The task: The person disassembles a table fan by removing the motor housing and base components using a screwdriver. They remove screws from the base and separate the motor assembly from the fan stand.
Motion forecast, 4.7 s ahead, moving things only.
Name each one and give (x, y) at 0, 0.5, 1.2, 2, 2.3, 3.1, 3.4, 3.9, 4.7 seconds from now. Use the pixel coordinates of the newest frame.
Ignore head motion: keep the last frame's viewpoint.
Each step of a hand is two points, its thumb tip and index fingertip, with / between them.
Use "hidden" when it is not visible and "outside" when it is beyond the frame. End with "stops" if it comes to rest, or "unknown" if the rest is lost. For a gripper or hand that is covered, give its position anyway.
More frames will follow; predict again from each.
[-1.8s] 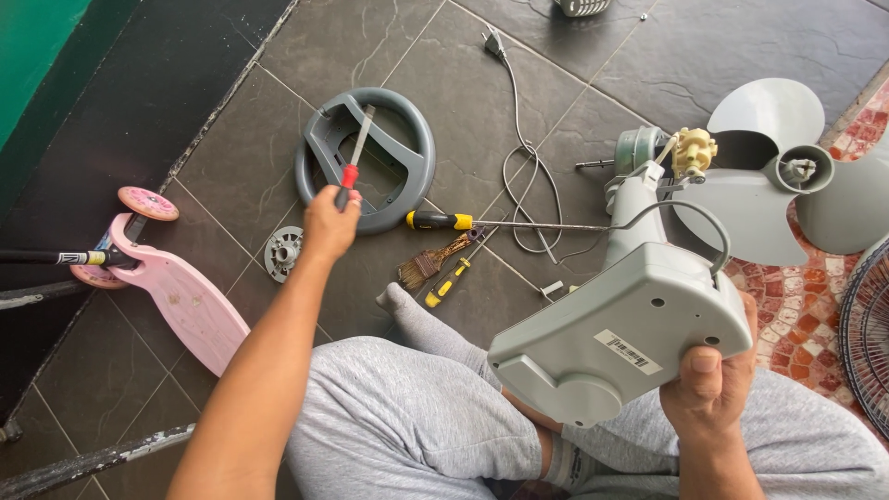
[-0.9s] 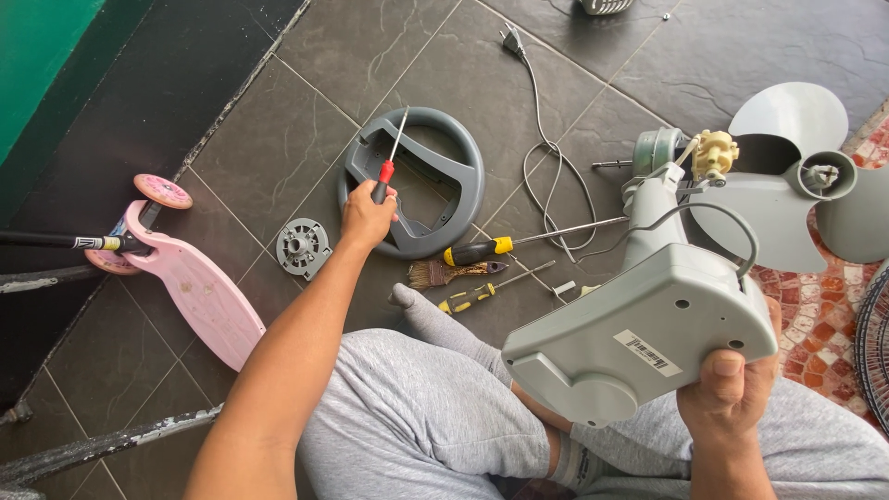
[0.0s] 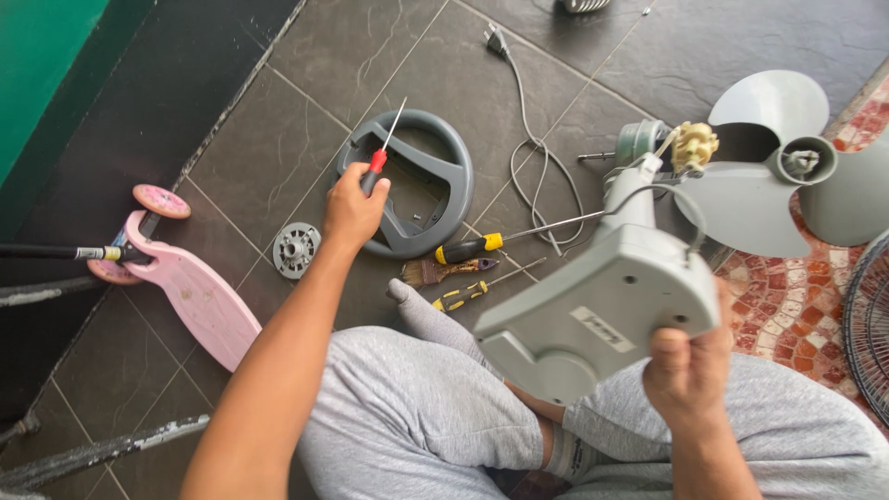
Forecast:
red and black screwdriver: (378, 160) (524, 416) (630, 445) (546, 417) (574, 423) (551, 407) (586, 417) (589, 426) (596, 416)
light gray fan stand with motor: (611, 285) (596, 289) (601, 289) (575, 287) (575, 278) (576, 272) (577, 268) (589, 278) (585, 269)
left hand: (387, 185)/(373, 173) (481, 447)/(500, 390) outside/(611, 448) (542, 472)/(522, 432) (541, 454)/(550, 413) (547, 439)/(531, 397) (568, 441)/(551, 413) (575, 455)/(576, 411) (560, 495)/(523, 434)
right hand: (667, 337)/(663, 279) (633, 343)/(635, 268) (629, 331)/(639, 265) (583, 326)/(615, 259) (586, 320)/(618, 253) (579, 317)/(617, 247) (591, 308)/(624, 243) (585, 316)/(638, 270) (576, 309)/(579, 294)

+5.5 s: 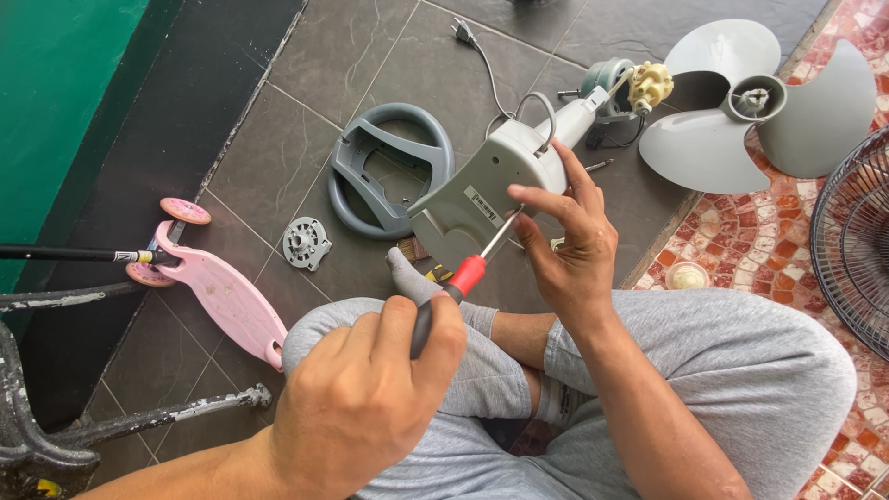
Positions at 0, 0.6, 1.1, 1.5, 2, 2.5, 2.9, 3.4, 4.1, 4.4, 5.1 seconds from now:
red and black screwdriver: (468, 274) (465, 254) (477, 249) (476, 251) (460, 272) (478, 260) (469, 266) (476, 259) (448, 249) stops
left hand: (445, 324)/(433, 279) (456, 298)/(425, 234) (474, 298)/(477, 255) (446, 299)/(440, 257) (459, 340)/(432, 285) (455, 316)/(437, 264) (472, 332)/(449, 270) (459, 302)/(448, 254) (425, 268)/(397, 244) (421, 279)/(403, 254) (433, 279)/(393, 237)
right hand: (509, 218)/(516, 189) (507, 219)/(506, 199) (511, 213)/(522, 197) (515, 210)/(528, 194) (509, 205)/(524, 196) (517, 201)/(517, 188) (511, 201)/(528, 186) (526, 193)/(526, 183) (522, 205)/(551, 176) (517, 205)/(565, 173) (516, 208)/(531, 185)

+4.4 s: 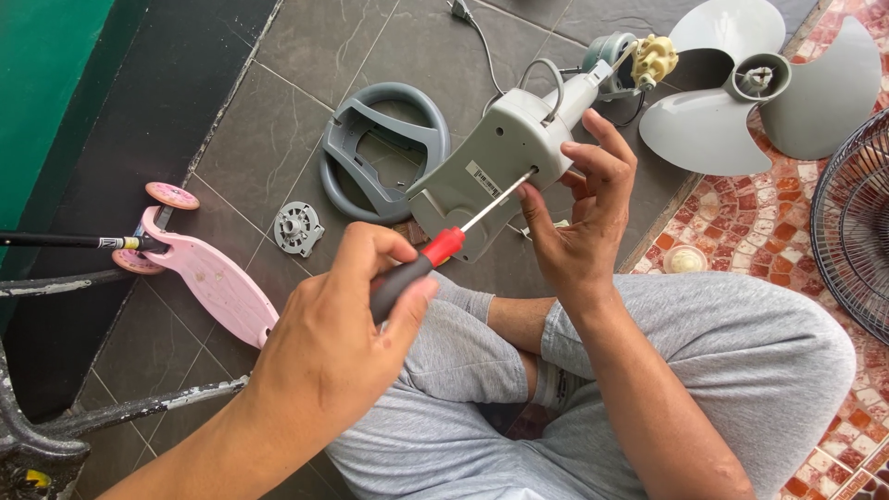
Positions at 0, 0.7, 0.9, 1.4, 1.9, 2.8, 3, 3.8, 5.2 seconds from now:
red and black screwdriver: (443, 246) (444, 242) (450, 246) (457, 259) (390, 232) (431, 246) (428, 256) (447, 212) (446, 283)
light gray fan stand with motor: (507, 147) (505, 149) (508, 152) (505, 153) (514, 156) (495, 195) (490, 177) (581, 130) (566, 108)
left hand: (415, 270)/(394, 243) (428, 270)/(383, 226) (447, 296)/(400, 235) (443, 303)/(419, 262) (332, 229)/(385, 242) (448, 245)/(453, 236) (435, 248)/(438, 229) (454, 202)/(469, 216) (426, 349)/(441, 278)
right hand: (515, 186)/(566, 151) (513, 188)/(530, 164) (512, 187)/(513, 175) (510, 184)/(507, 176) (515, 195)/(563, 142) (498, 249)/(508, 195) (508, 212)/(532, 167) (566, 202)/(575, 169) (547, 194)/(543, 156)

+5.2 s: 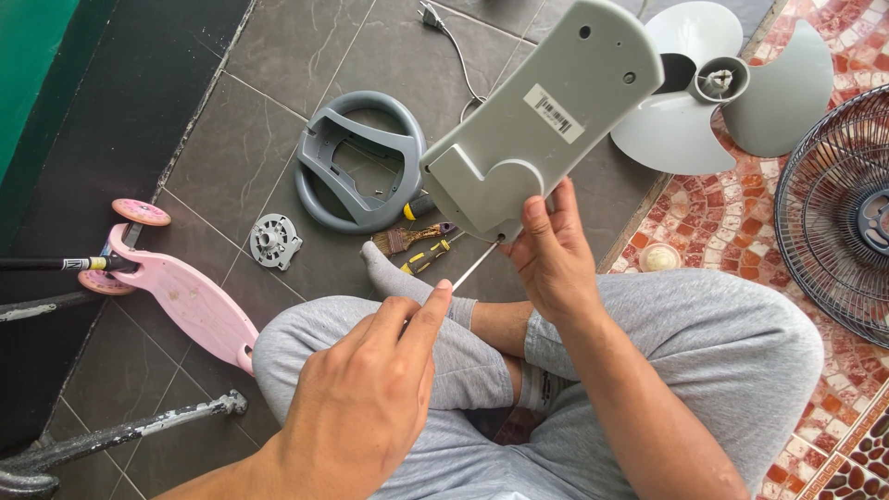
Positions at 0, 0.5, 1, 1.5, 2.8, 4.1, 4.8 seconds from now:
red and black screwdriver: (444, 290) (445, 293) (439, 289) (437, 282) (456, 292) (481, 287) (478, 279)
light gray fan stand with motor: (553, 114) (539, 127) (522, 135) (523, 134) (541, 138) (566, 141) (556, 131)
left hand: (427, 358)/(440, 285) (431, 346)/(446, 291) (423, 327)/(427, 273) (416, 316)/(429, 271) (453, 296)/(454, 298) (479, 296)/(467, 283) (460, 301)/(495, 315)
right hand: (537, 199)/(530, 161) (514, 209)/(504, 177) (496, 218)/(492, 190) (496, 215)/(492, 189) (508, 210)/(505, 189) (510, 225)/(519, 209) (508, 221)/(521, 206)

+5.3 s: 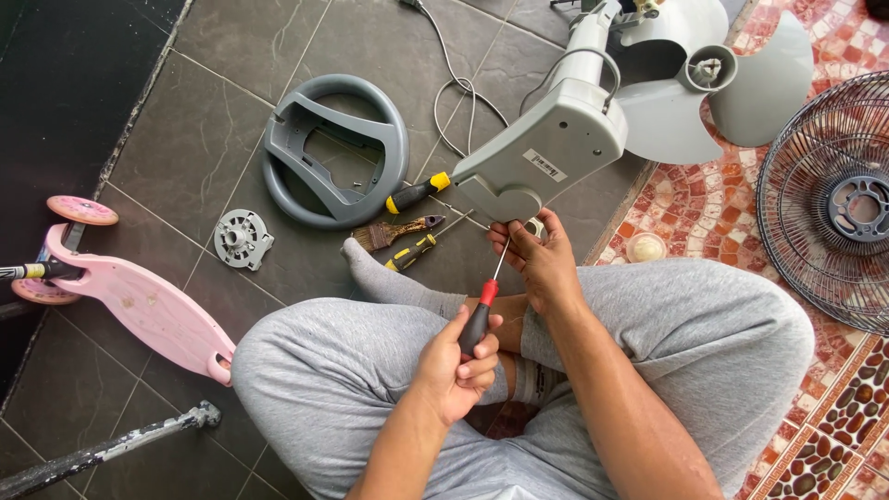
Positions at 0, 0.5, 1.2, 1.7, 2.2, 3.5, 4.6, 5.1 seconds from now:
red and black screwdriver: (488, 292) (499, 293) (491, 291) (498, 293) stops
left hand: (465, 307)/(496, 321) (493, 320)/(514, 339) (474, 319)/(501, 336) (485, 318)/(513, 335) (487, 331)/(514, 326) (483, 332)/(487, 327) (486, 330)/(496, 331) (487, 328)/(492, 321)

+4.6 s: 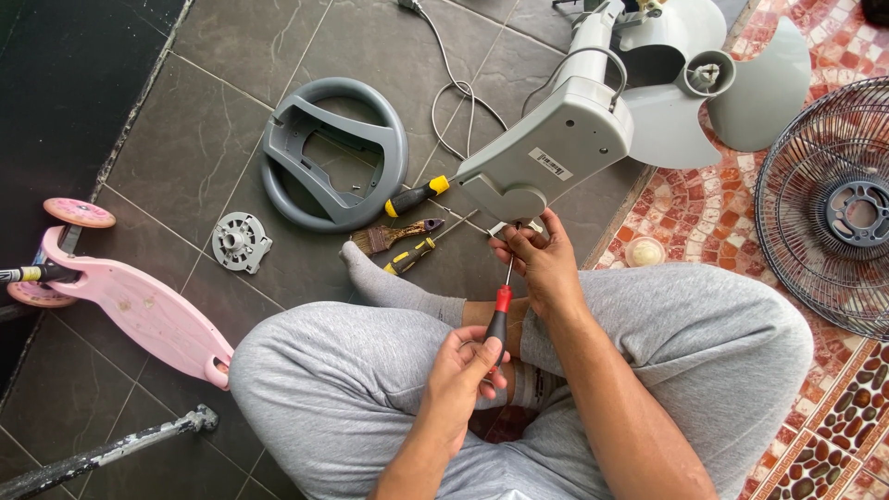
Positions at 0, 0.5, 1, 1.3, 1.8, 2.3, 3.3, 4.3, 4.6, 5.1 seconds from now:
red and black screwdriver: (503, 299) (497, 298) (502, 300) (493, 291) (470, 331) (329, 224) (502, 259) (562, 241) stops
light gray fan stand with motor: (563, 135) (564, 133) (564, 132) (563, 133) (593, 124) (624, 143) (568, 146) (562, 146) stops
left hand: (481, 337)/(492, 338) (482, 335)/(488, 328) (474, 332)/(494, 325) (470, 332)/(506, 338) (425, 364)/(468, 372) (324, 246)/(339, 263) (463, 312)/(467, 255) (540, 299)/(546, 235) stops
right hand: (512, 231)/(523, 209) (513, 232)/(526, 208) (512, 231)/(526, 206) (522, 229)/(528, 207) (559, 221)/(554, 206) (563, 218)/(556, 198) (533, 205)/(553, 191) (526, 206)/(549, 192) stops

